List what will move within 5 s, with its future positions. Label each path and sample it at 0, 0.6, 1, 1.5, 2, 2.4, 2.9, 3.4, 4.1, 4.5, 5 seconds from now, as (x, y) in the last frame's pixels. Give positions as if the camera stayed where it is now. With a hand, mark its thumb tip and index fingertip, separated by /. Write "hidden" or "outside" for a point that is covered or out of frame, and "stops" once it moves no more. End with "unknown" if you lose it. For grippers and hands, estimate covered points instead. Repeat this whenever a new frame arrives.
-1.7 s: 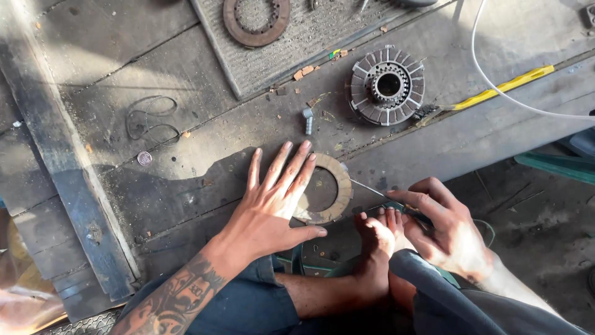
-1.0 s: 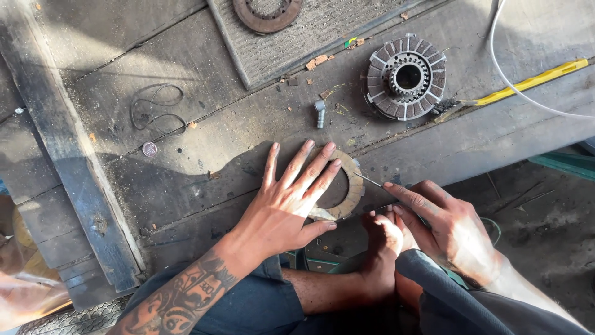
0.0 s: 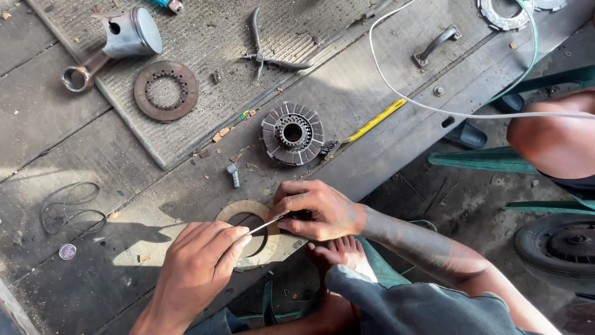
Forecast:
blue-handled screwdriver: (284, 216) (296, 217) (309, 202) (293, 202) (290, 186) (288, 188) (290, 193) (293, 192) (297, 187) stops
left hand: (245, 236)/(248, 233) (252, 231)/(242, 228) (261, 257)/(244, 206) (265, 264)/(251, 208) stops
right hand: (283, 223)/(271, 219) (262, 229)/(264, 228) (281, 213)/(277, 211) (268, 217)/(263, 211) (272, 210)/(280, 209) (265, 207)/(268, 206) (270, 214)/(271, 212) (271, 211)/(273, 210) (275, 205)/(281, 200) (275, 208)/(278, 206) (275, 205)/(283, 202)

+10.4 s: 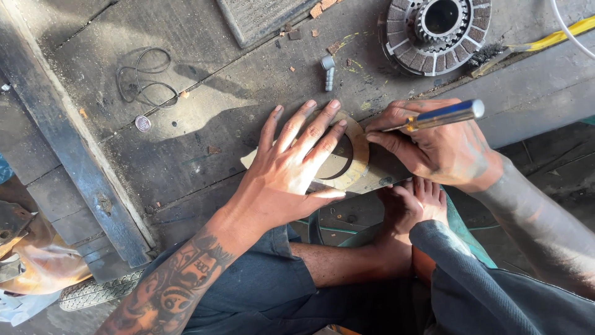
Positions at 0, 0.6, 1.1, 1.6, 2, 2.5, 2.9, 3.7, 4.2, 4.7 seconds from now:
tan clutch friction ring: (328, 152) (328, 152) (330, 152) (330, 152) (330, 149) (324, 155) (327, 157) (327, 136) (333, 133) (328, 129)
blue-handled screwdriver: (412, 125) (410, 130) (415, 124) (491, 68) (494, 65) (473, 63) (472, 65) (445, 80) outside outside
yellow wire brush: (555, 38) (555, 38) (555, 38) (555, 38) (555, 38) (555, 38) (555, 38) (555, 38) (555, 38) (575, 28)
left hand: (344, 194)/(344, 124) (343, 194)/(344, 123) (344, 194)/(346, 123) (353, 182)/(329, 100) (370, 204)/(397, 180) (361, 216)/(379, 158) (366, 246)/(395, 201) (303, 176)/(354, 164) (348, 178)/(358, 121) (336, 204)/(354, 158)
right hand: (374, 135)/(371, 132) (372, 143)/(370, 137) (378, 138)/(375, 136) (422, 95)/(430, 133) (425, 94)/(422, 118) (420, 94)/(420, 120) (417, 97)/(420, 125) (425, 123)/(419, 137) outside (565, 51)/(564, 24)

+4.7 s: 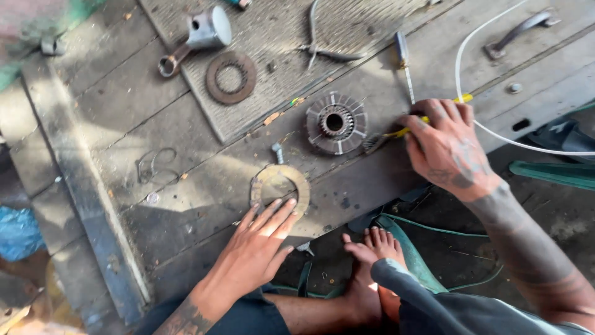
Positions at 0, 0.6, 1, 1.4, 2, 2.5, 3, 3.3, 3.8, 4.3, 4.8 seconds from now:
tan clutch friction ring: (280, 194) (275, 196) (278, 197) (264, 193) (285, 205) (298, 219) (298, 217) (297, 217) (299, 217) (299, 215) (294, 213)
yellow wire brush: (418, 123) (397, 160) (402, 156) (409, 152) (406, 151) (397, 158) (362, 202) (367, 196) (363, 199) (362, 208) (358, 211)
left hand: (290, 249)/(299, 212) (253, 213)/(237, 164) (275, 228)/(268, 184) (249, 222)/(236, 176) (297, 258)/(290, 212) (289, 254)/(280, 238) (296, 248)/(288, 227) (297, 247)/(290, 224) (294, 249)/(290, 222) (296, 248)/(288, 222) (284, 244)/(283, 224)
right hand: (408, 137)/(403, 123) (384, 166)/(382, 160) (369, 168)/(383, 151) (403, 154)/(392, 149) (400, 154)/(387, 149) (387, 160)/(381, 154) (338, 215)/(329, 204) (348, 206)/(334, 199) (345, 203)/(330, 199) (337, 211)/(330, 206) (337, 226)/(325, 215)

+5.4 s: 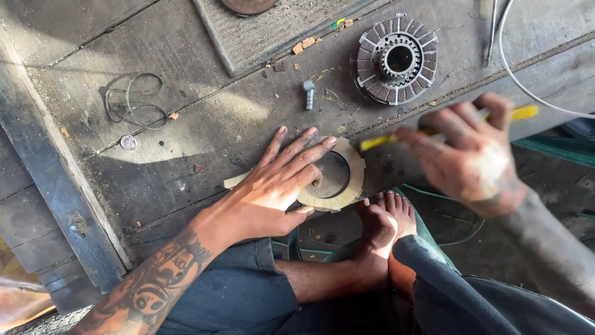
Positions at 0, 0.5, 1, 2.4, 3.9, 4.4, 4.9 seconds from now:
yellow wire brush: (448, 128) (446, 126) (423, 142) (428, 137) (414, 152) (414, 159) (416, 159)
left hand: (310, 212)/(314, 188) (307, 207)/(310, 190) (302, 210)/(309, 191) (331, 215)/(327, 170) (308, 214)/(328, 172) (333, 212)/(329, 161) (327, 218)/(331, 168)
right hand: (396, 136)/(397, 130) (396, 132)/(397, 131) (396, 153)/(375, 150) (389, 155)/(379, 149) (380, 179)/(369, 171) (372, 202)/(368, 175) (375, 213)/(366, 179)

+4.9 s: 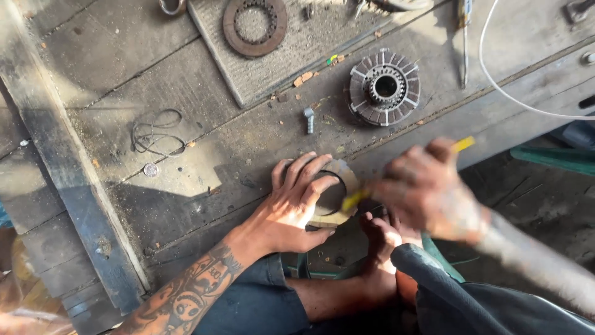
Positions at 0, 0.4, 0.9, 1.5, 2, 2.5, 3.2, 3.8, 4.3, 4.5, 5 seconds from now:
yellow wire brush: (407, 172) (399, 160) (404, 151) (395, 159) (392, 158) (398, 160) (405, 157) (395, 169) (395, 169) (414, 150) (413, 152)
right hand: (374, 222)/(364, 192) (373, 187)/(369, 179) (376, 172)/(372, 167) (367, 189)/(372, 189) (363, 179)/(364, 176) (372, 183)/(367, 178) (375, 172)/(373, 164) (365, 195)/(365, 188) (369, 199)/(362, 188) (374, 166)/(374, 161) (372, 170)/(377, 169)

